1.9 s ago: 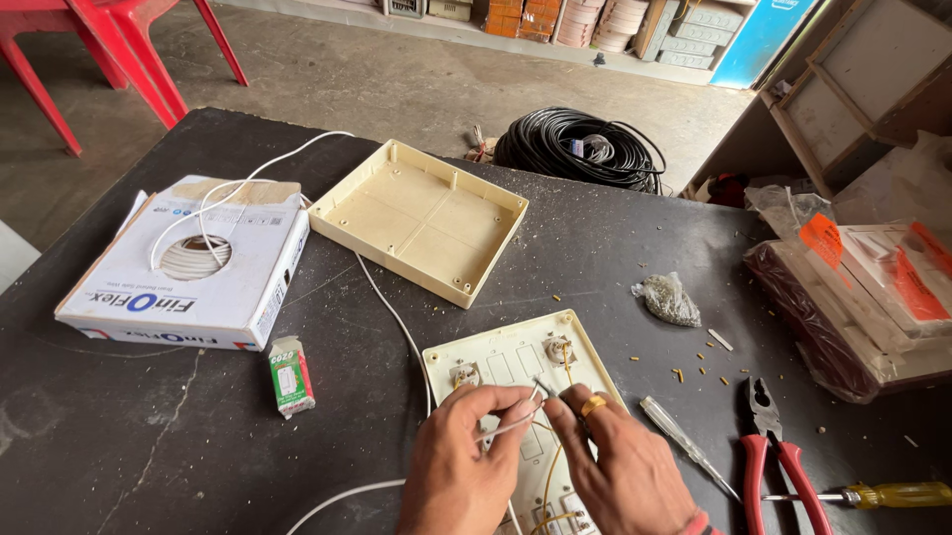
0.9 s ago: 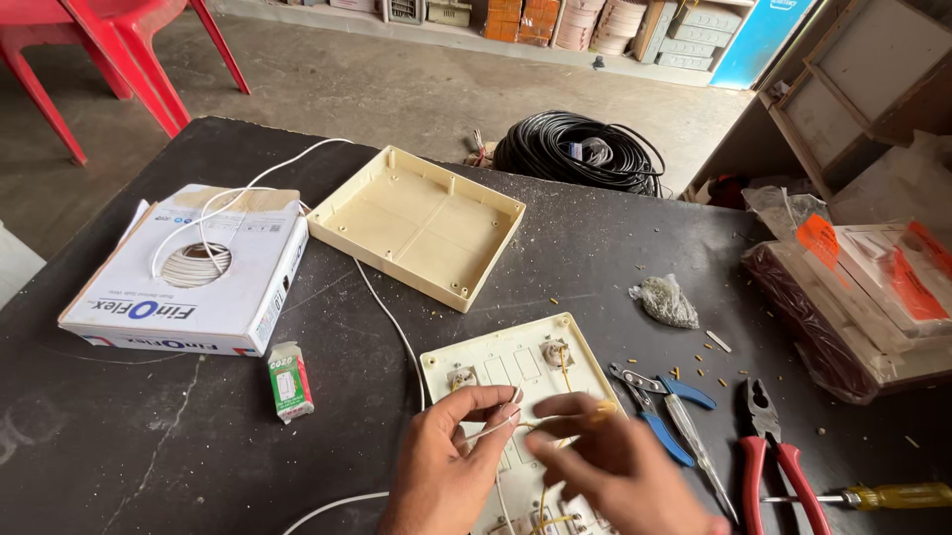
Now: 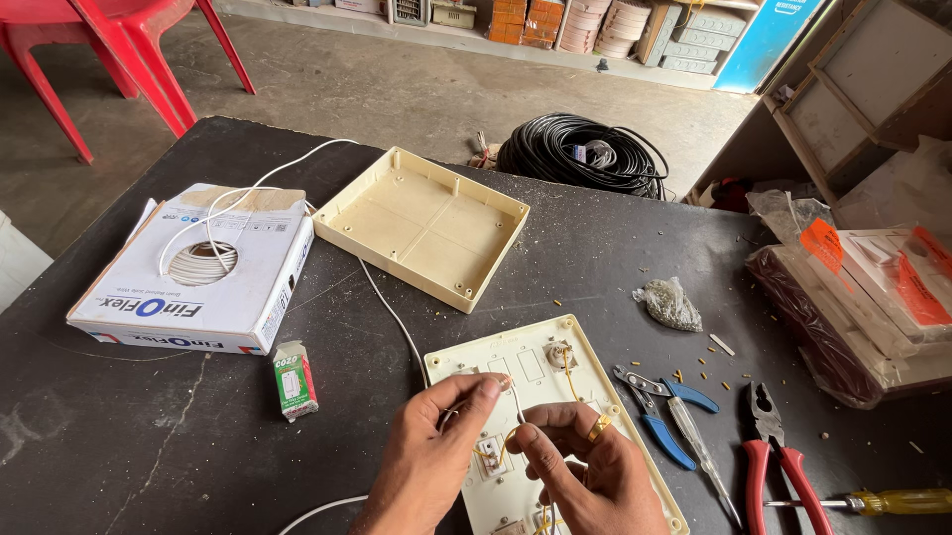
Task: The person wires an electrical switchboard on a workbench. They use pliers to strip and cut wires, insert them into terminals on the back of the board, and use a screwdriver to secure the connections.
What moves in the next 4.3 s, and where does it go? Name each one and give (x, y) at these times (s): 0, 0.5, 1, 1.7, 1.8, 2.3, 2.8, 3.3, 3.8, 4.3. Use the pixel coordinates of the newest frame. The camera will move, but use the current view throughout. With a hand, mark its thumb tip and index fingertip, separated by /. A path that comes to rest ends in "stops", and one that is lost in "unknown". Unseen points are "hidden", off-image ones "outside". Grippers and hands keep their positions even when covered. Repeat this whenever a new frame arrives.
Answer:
white electrical wire: (497, 389) (492, 405) (483, 418) (471, 447) (475, 456) (476, 428) (494, 435) (484, 434) (482, 431) (490, 444)
left hand: (489, 386)/(506, 394) (504, 395)/(514, 402) (513, 416)/(506, 426) (517, 461)/(520, 454) (515, 468)/(518, 455) (494, 434)/(498, 420) (499, 438)/(500, 433) (502, 443)/(505, 431) (497, 443)/(502, 429) (509, 460)/(513, 441)
right hand: (523, 427)/(522, 421) (513, 437)/(510, 435) (534, 438)/(533, 410) (532, 466)/(535, 442) (536, 467)/(542, 443) (543, 453)/(546, 416) (530, 460)/(524, 442) (534, 455)/(539, 434) (535, 461)/(533, 422) (556, 418)/(551, 434)

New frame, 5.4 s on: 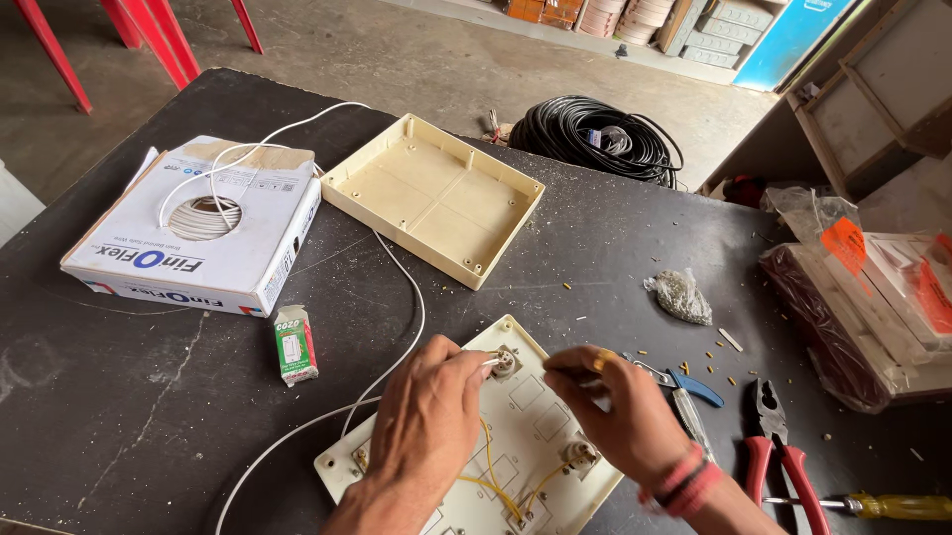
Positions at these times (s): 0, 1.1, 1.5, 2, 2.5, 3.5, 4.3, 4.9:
white electrical wire: (485, 364) (478, 380) (476, 382) (477, 383) (477, 382) stops
right hand: (550, 381)/(546, 367) (526, 363)/(519, 351) (522, 361)/(519, 350) (526, 364)/(520, 354) (522, 363)/(517, 352) (529, 365)/(520, 356) (525, 363)/(516, 355) (527, 381)/(525, 386)

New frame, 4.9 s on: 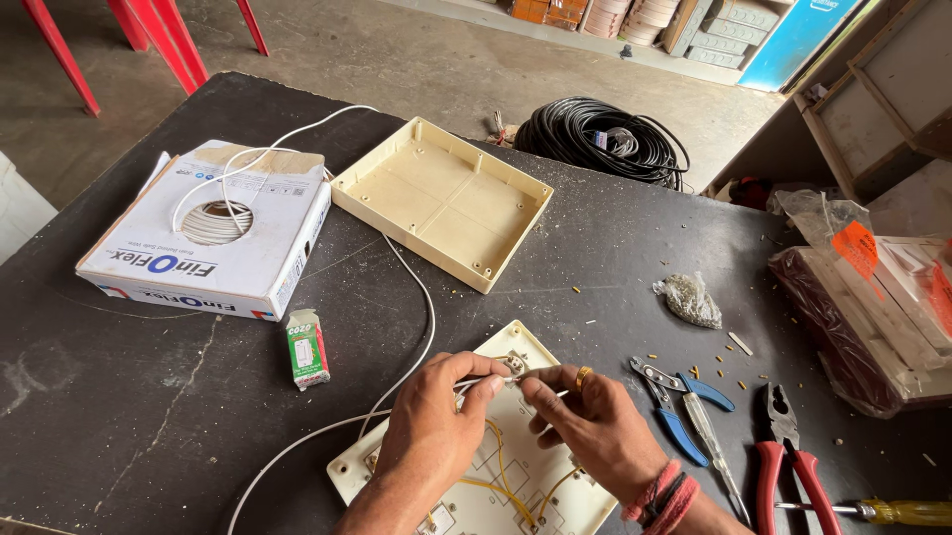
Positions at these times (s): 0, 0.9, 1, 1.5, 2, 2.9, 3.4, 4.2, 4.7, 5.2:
white electrical wire: (476, 382) (472, 383) (473, 381) (473, 370) (475, 371) (483, 364) stops
left hand: (497, 381)/(496, 368) (496, 383)/(495, 370) (496, 381)/(494, 367) (492, 367)/(490, 362) (498, 371)/(496, 364) (492, 362)/(492, 354) stops
right hand: (531, 388)/(528, 393) (525, 392)/(522, 377) (526, 380)/(521, 385) (537, 376)/(532, 360) (525, 383)/(522, 359) stops

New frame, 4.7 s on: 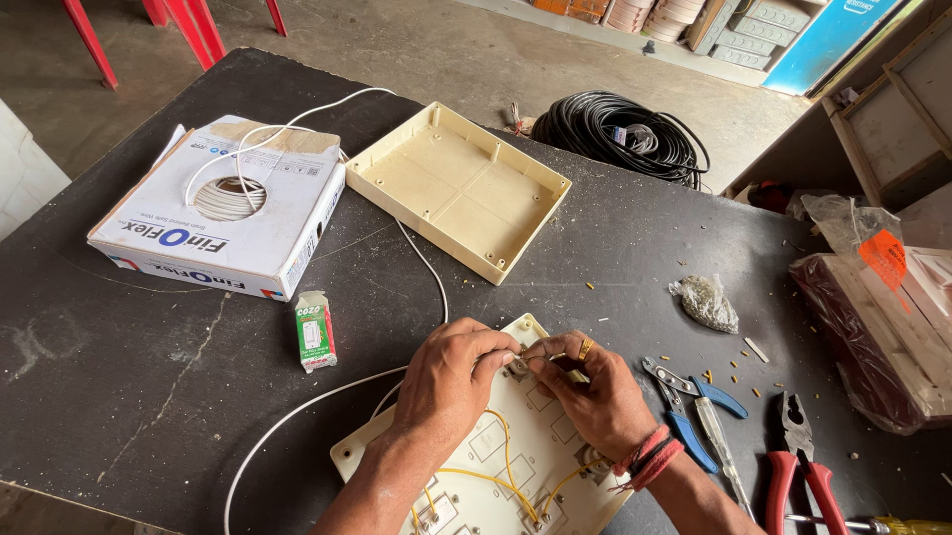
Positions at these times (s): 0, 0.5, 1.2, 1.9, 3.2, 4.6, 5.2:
right hand: (535, 367)/(530, 361) (540, 367)/(532, 359) (534, 368)/(531, 363) (539, 376)/(532, 358) (536, 371)/(531, 363) (534, 373)/(535, 350) (522, 407)/(555, 345)

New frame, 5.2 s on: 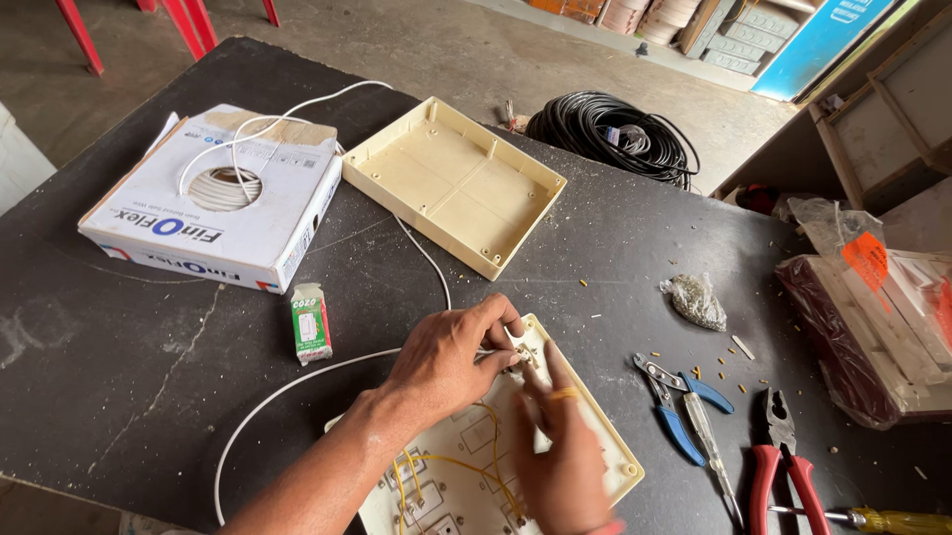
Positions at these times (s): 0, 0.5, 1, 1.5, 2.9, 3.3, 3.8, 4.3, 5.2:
clear tester screwdriver: (710, 443) (710, 443) (709, 384) (709, 316) (573, 335) stops
left hand: (514, 357)/(512, 332) (516, 356)/(514, 326) (512, 358)/(514, 339) (535, 373)/(521, 357) (529, 369)/(525, 355) stops
right hand: (518, 400)/(551, 339) (533, 367)/(543, 361) (625, 369)/(646, 346) (685, 342)/(701, 303) (583, 361)/(576, 291) (587, 357)/(584, 283) (582, 357)/(575, 284) (579, 344)/(585, 269) (578, 341)/(583, 273)

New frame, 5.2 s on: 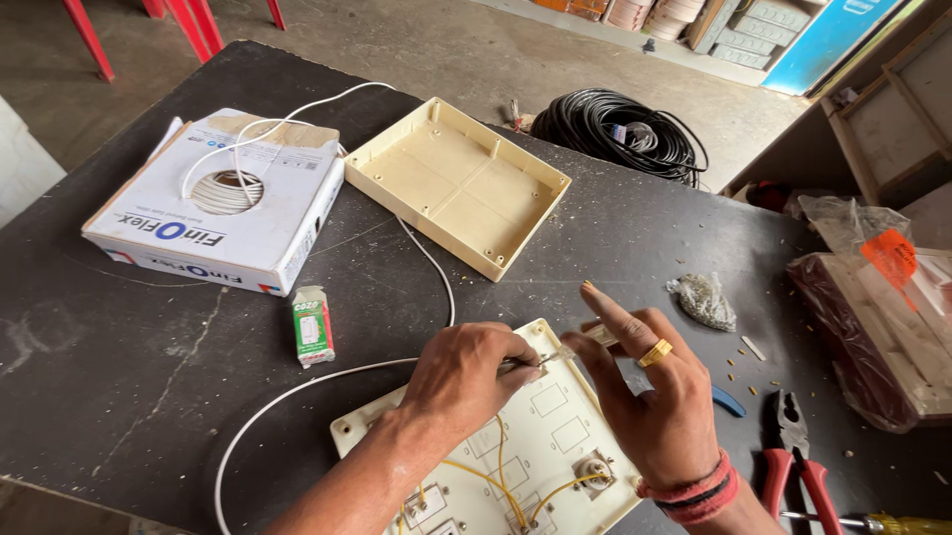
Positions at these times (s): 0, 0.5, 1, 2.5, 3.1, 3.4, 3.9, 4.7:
white electrical wire: (506, 363) (507, 364) (503, 362) (510, 365) (509, 366) (509, 365) (508, 365) (476, 383)
clear tester screwdriver: (579, 345) (581, 344) (572, 342) (581, 351) (579, 350) (578, 351) (578, 348) (656, 392)
left hand: (531, 374)/(529, 359) (531, 377)/(529, 364) (527, 375)/(525, 363) (534, 377)/(532, 364) (535, 378)/(532, 365) (535, 378)/(532, 367) (532, 379)/(530, 363) (465, 374)/(455, 370)
right hand: (583, 348)/(588, 279) (588, 347)/(597, 280) (580, 354)/(589, 283) (603, 343)/(592, 298) (603, 347)/(587, 299) (599, 351)/(580, 297) (588, 353)/(586, 291) (666, 428)/(668, 408)

